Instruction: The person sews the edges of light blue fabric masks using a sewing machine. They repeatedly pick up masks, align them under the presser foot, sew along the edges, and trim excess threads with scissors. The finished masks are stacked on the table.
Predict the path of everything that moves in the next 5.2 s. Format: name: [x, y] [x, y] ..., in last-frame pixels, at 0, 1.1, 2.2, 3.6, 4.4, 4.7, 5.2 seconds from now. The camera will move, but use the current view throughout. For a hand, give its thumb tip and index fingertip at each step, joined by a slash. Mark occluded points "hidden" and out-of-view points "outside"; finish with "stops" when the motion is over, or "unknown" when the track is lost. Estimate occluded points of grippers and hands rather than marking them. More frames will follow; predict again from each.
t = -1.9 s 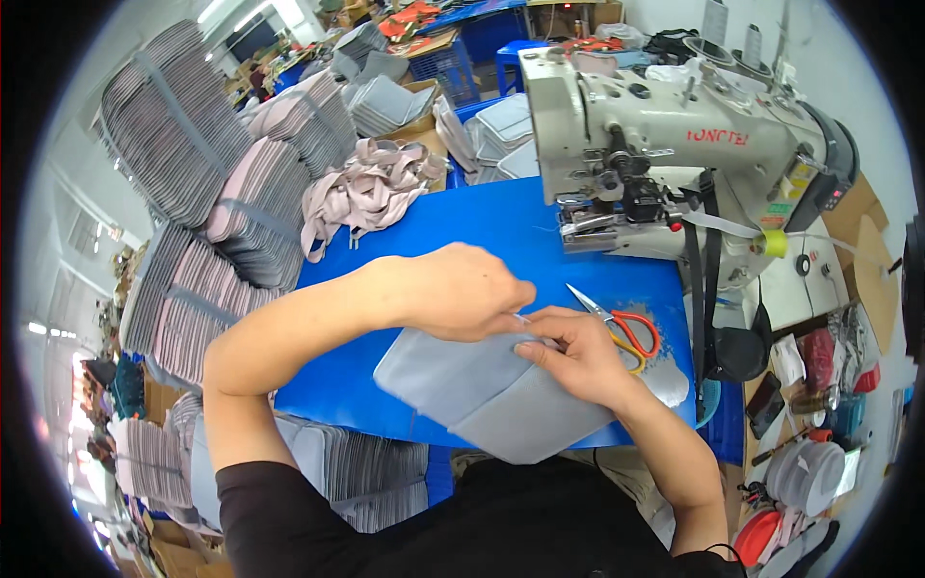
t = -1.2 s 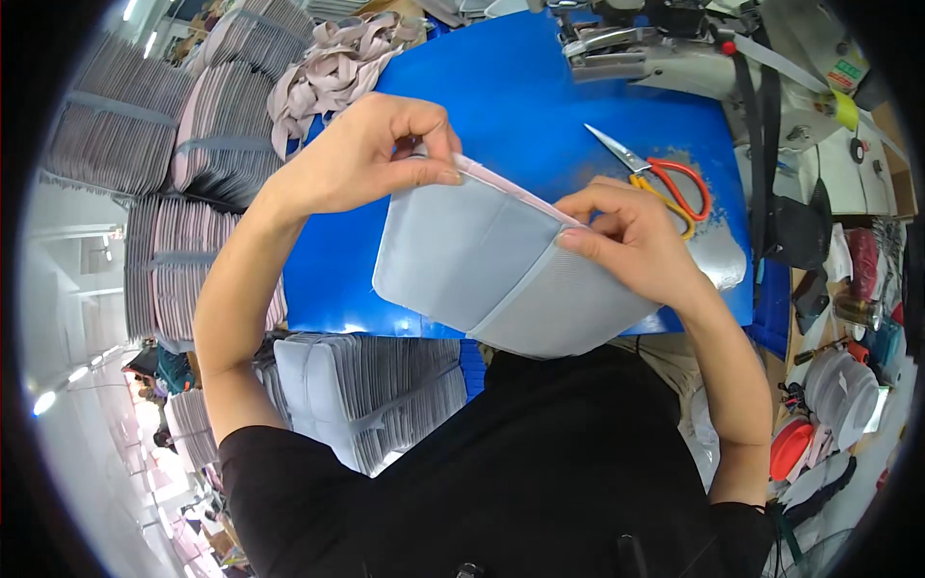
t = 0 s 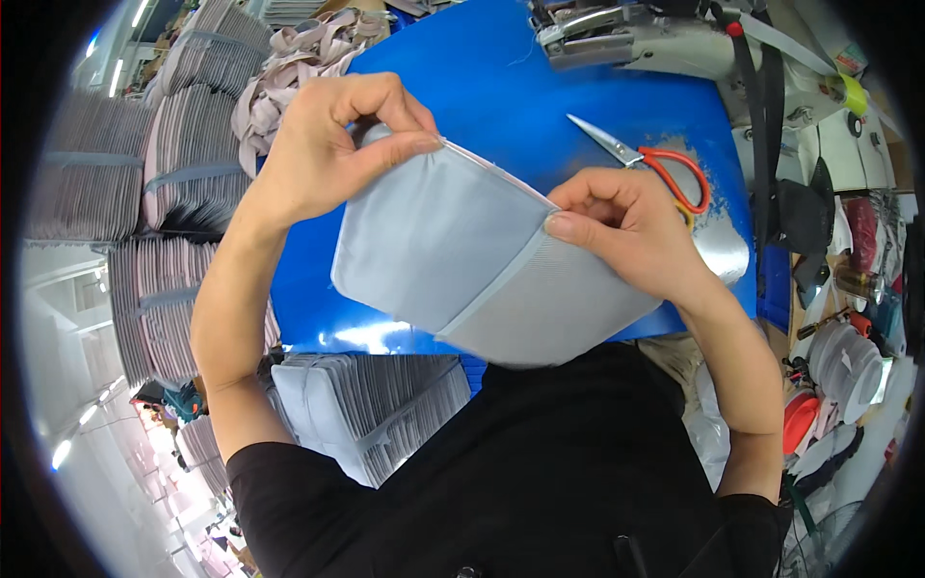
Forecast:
grey-blue and pink fabric panel with mesh pocket and zipper trim: [491, 263] [492, 134] [463, 54] [507, 100] [449, 20] [419, 52] [533, 165]
left hand: [429, 148]/[408, 145] outside [445, 170]/[536, 121] [563, 167]/[567, 94] [450, 83]/[525, 49] [461, 66]/[520, 36] [585, 169]/[576, 85]
right hand: [551, 226]/[545, 216] [570, 65]/[556, 66] [577, 111]/[557, 97] [559, 93]/[542, 80] [565, 74]/[546, 64] [561, 71]/[548, 63] [565, 86]/[550, 70]

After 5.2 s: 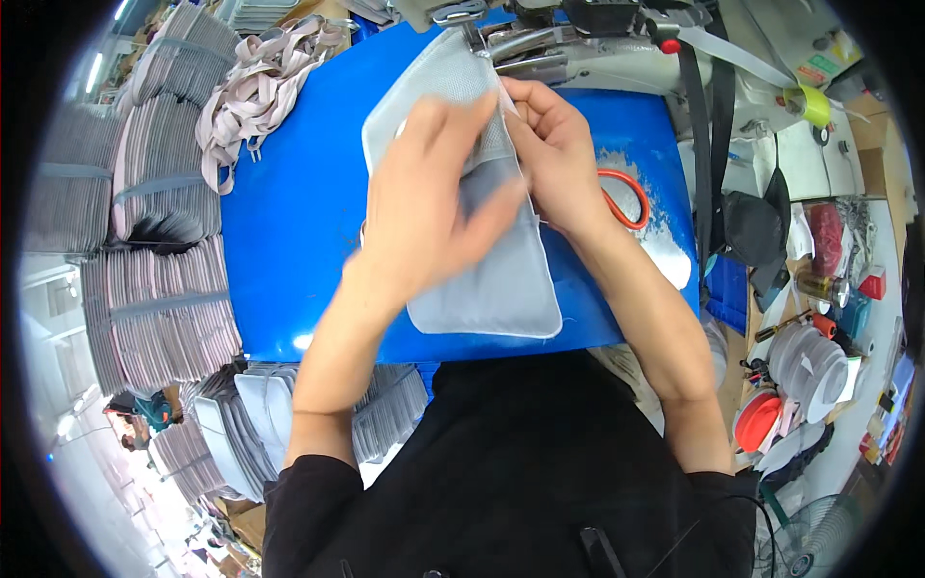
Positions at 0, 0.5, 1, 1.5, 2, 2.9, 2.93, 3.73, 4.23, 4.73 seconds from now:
grey-blue and pink fabric panel with mesh pocket and zipper trim: [460, 188] [420, 155] [403, 71] [383, 77] [415, 154] [410, 151] [406, 154] [363, 82] [378, 120] [378, 148]
left hand: [508, 191]/[500, 109] [427, 275]/[499, 226] [391, 153]/[469, 107] [399, 103]/[453, 61] [484, 217]/[489, 130] [472, 228]/[517, 195] [476, 231]/[521, 197] [456, 112]/[483, 64] [405, 112]/[459, 76] [420, 99]/[457, 67]
right hand: [495, 108]/[483, 91] [519, 170]/[496, 140] [497, 108]/[479, 87] [490, 93]/[479, 79] [518, 176]/[505, 146] [519, 201]/[514, 166] [519, 202]/[513, 170] [488, 77]/[481, 77] [462, 90]/[474, 86] [480, 93]/[481, 87]

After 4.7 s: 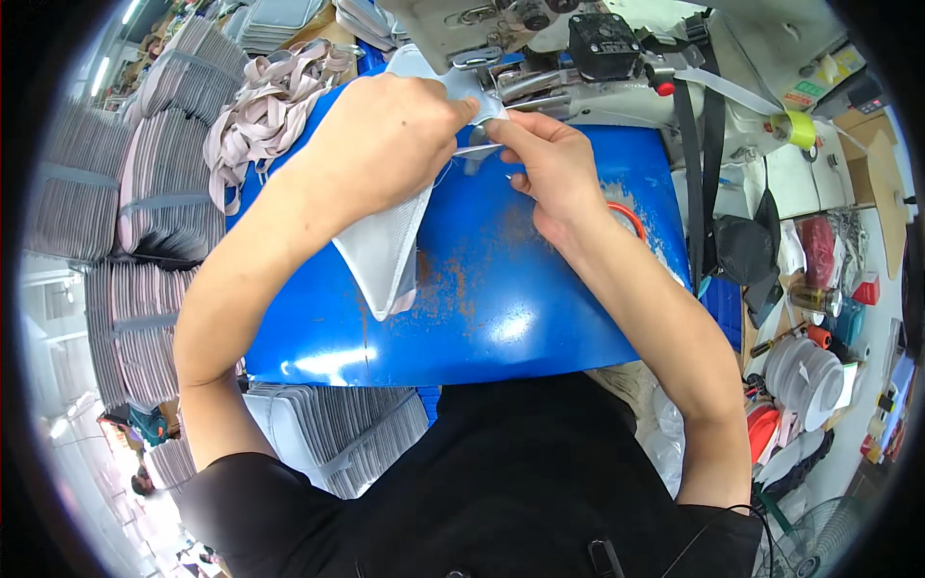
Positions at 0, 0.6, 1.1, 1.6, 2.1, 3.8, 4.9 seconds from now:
grey-blue and pink fabric panel with mesh pocket and zipper trim: [393, 181] [422, 194] [488, 224] [483, 226] [447, 206] [393, 127] [321, 218]
scissors with red and yellow handles: [619, 218] [619, 218] [619, 218] [619, 218] [619, 218] [619, 218] [581, 249]
left hand: [435, 136]/[470, 105] [459, 144]/[474, 109] [501, 153]/[500, 121] [487, 166]/[509, 122] [378, 215]/[346, 176] [308, 115]/[310, 94] [312, 263]/[314, 243]
right hand: [490, 130]/[489, 124] [490, 122]/[489, 123] [513, 158]/[505, 141] [512, 151]/[489, 139] [581, 117]/[554, 126] unknown

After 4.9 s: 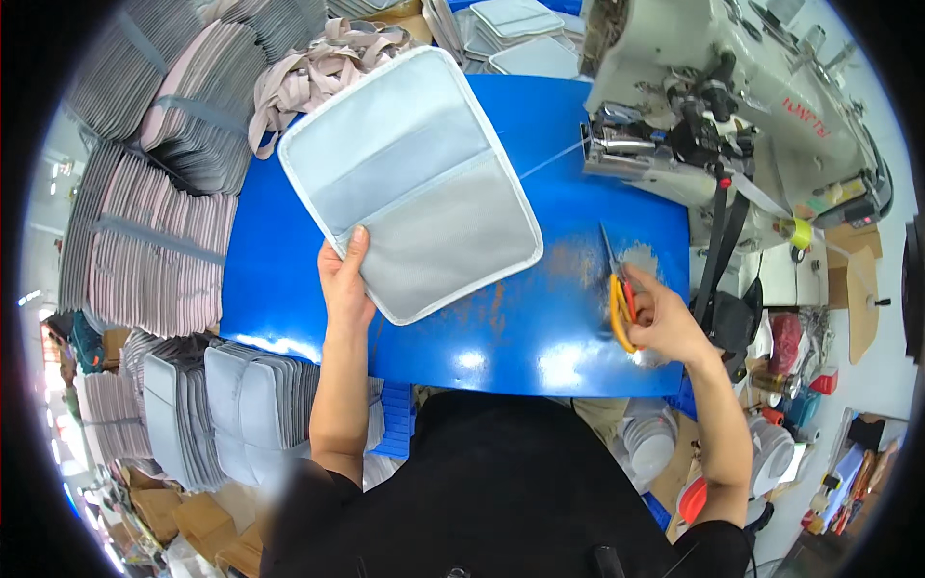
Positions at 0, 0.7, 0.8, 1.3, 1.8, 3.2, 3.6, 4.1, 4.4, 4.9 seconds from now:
grey-blue and pink fabric panel with mesh pocket and zipper trim: [409, 184] [457, 303] [459, 304] [457, 316] [440, 327] [407, 363] [407, 363] [407, 363] [407, 363] [416, 264]
plain light blue fabric panel: hidden hidden hidden hidden hidden [165, 408] [145, 401] [424, 409] [468, 395] [447, 349]
left hand: [358, 229]/[360, 210] [439, 378]/[449, 332] [450, 339]/[458, 300] [470, 242]/[475, 236] [509, 302]/[521, 276] [178, 406]/[160, 396] [157, 425]/[149, 418] [370, 375]/[364, 334] [382, 314]/[393, 329] [378, 260]/[377, 253]
right hand: [617, 326]/[620, 275] [616, 295]/[629, 262] [616, 284]/[622, 258] [534, 233]/[526, 256] [533, 248]/[534, 240] [509, 340]/[481, 294] [504, 574]/[433, 558] [476, 329]/[456, 272] [539, 319]/[552, 325] [464, 270]/[468, 260]

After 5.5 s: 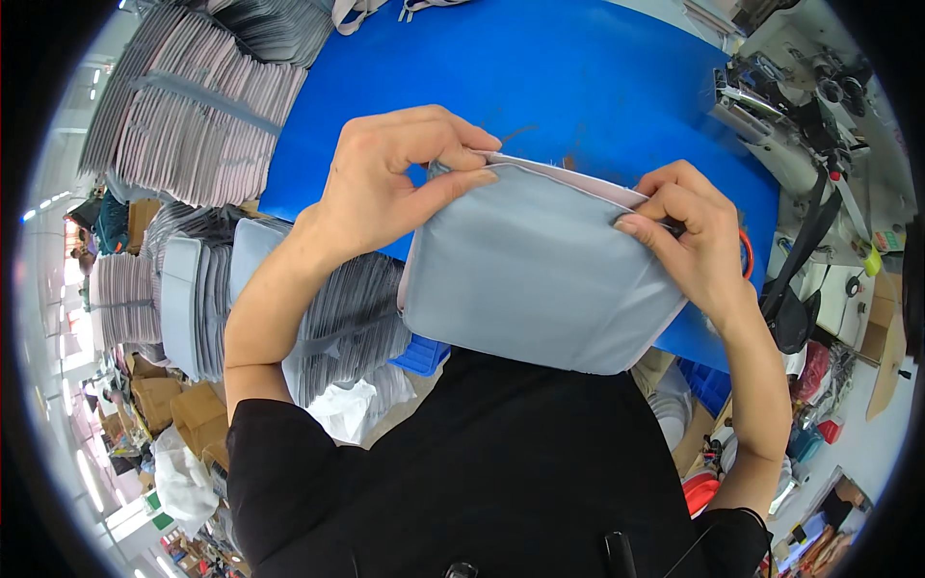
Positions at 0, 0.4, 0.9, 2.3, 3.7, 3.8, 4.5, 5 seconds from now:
grey-blue and pink fabric panel with mesh pocket and zipper trim: [564, 176] [571, 195] [632, 160] [655, 213] [726, 156] [712, 158] [661, 104] [630, 78]
plain light blue fabric panel: [538, 267] [542, 277] [587, 241] [638, 123] [684, 61] [677, 53] [629, 26] [638, 13]
left hand: [479, 177]/[472, 168] [479, 187]/[470, 177] [540, 129]/[529, 124] [707, 28]/[716, 13] [672, 113]/[716, 94] [683, 107]/[720, 98] [705, 122]/[718, 123] [693, 85]/[696, 81]
right hand: [625, 224]/[645, 219] [637, 243]/[680, 246] [659, 228]/[667, 215] [731, 117]/[711, 117] [720, 147]/[727, 133] [709, 138]/[719, 128] [705, 111]/[695, 105] [723, 111]/[724, 121]

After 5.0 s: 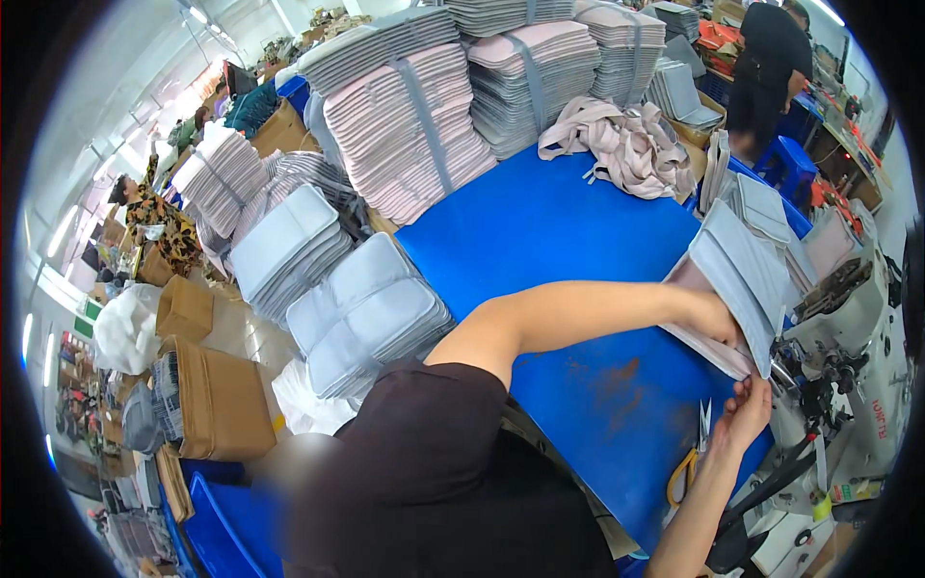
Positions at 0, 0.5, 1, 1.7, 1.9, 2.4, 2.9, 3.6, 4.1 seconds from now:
grey-blue and pink fabric panel with mesh pocket and zipper trim: [711, 325] [714, 362] [711, 342] [707, 358] [701, 378] [691, 426] [721, 423] [685, 344] [754, 370]
plain light blue fabric panel: [744, 275] [736, 292] [748, 294] [759, 327] [754, 318] [717, 326] [723, 352] [731, 312] [741, 325]
left hand: [750, 345]/[754, 342] [709, 363]/[727, 347] [710, 423]/[718, 418] [747, 315]/[765, 340] [736, 337]/[762, 351] [739, 391]/[753, 379] [710, 419]/[726, 423] [721, 409]/[743, 413] [731, 385]/[757, 395]
right hand: [761, 371]/[757, 378] [773, 374]/[765, 370] [742, 368]/[742, 358] [750, 371]/[749, 360] [751, 369]/[750, 356] [738, 388]/[744, 372] [718, 421]/[719, 406] [760, 370]/[758, 364] [739, 373]/[742, 361]

